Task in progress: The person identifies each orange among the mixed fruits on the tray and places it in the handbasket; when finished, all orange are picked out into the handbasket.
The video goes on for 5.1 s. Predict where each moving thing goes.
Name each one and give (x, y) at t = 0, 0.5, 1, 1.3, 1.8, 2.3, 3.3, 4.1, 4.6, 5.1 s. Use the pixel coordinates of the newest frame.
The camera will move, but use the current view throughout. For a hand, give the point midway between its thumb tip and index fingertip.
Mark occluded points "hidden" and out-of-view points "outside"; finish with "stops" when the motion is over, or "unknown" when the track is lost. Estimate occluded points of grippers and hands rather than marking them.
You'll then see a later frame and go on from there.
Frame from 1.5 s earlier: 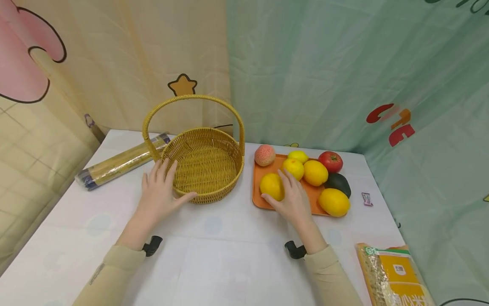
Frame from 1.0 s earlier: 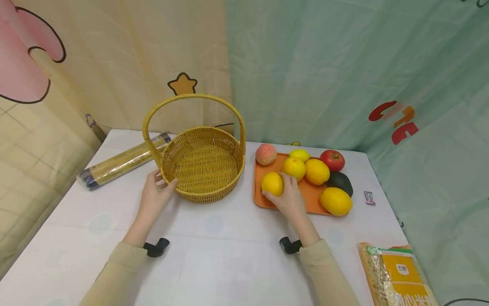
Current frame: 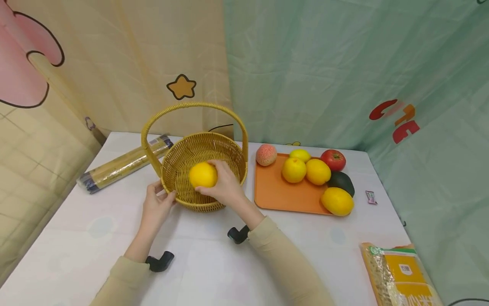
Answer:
orange: (203, 176) (186, 177) (185, 177) (192, 174) (183, 166) stops
orange with stem mark: (294, 170) (294, 170) (294, 170) (294, 170) (294, 170) (294, 170) (290, 169) (283, 163) (237, 169) (206, 185)
right hand: (200, 175) (180, 178) (181, 179) (191, 172) (242, 159) (292, 157) (288, 167) (283, 162) (236, 169) (202, 183)

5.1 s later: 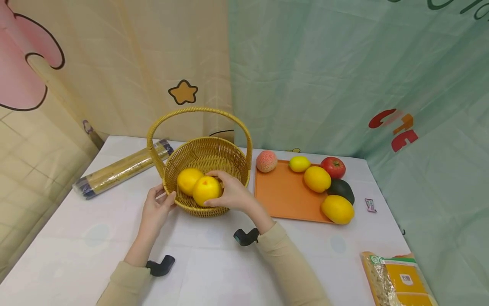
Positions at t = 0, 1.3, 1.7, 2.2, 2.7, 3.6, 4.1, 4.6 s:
orange with stem mark: (207, 191) (190, 191) (194, 191) stops
right hand: (203, 189) (187, 190) (190, 187) (213, 180) (268, 186) (339, 195) (336, 201) (335, 205)

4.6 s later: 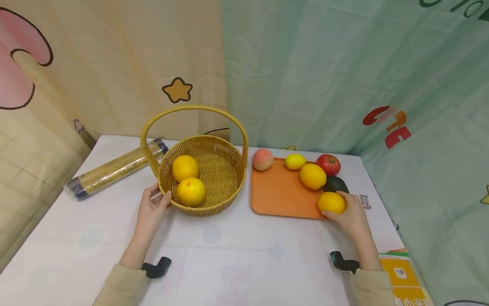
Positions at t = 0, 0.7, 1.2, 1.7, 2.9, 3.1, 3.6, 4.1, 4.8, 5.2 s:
orange: (332, 204) (309, 191) (266, 179) (234, 172) (219, 184) stops
right hand: (330, 202) (310, 188) (267, 175) (234, 169) (214, 182) (214, 183) (215, 179) (249, 166) (314, 166) (317, 169)

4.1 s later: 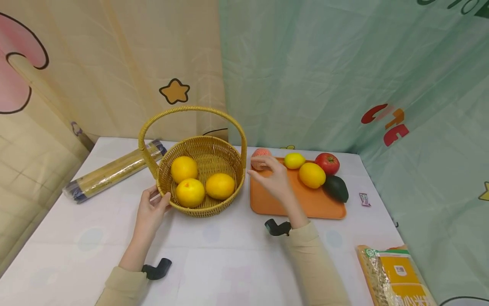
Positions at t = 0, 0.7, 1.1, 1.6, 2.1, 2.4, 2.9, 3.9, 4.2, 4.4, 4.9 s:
orange: (312, 175) (312, 175) (311, 175) (310, 174) (308, 173) (308, 173) (295, 170) (232, 170) (219, 163) (216, 158) (215, 159)
right hand: (248, 166) (312, 165) (316, 168) (311, 171) (308, 173) (308, 173) (296, 169) (233, 167) (218, 160) (215, 155) (213, 156)

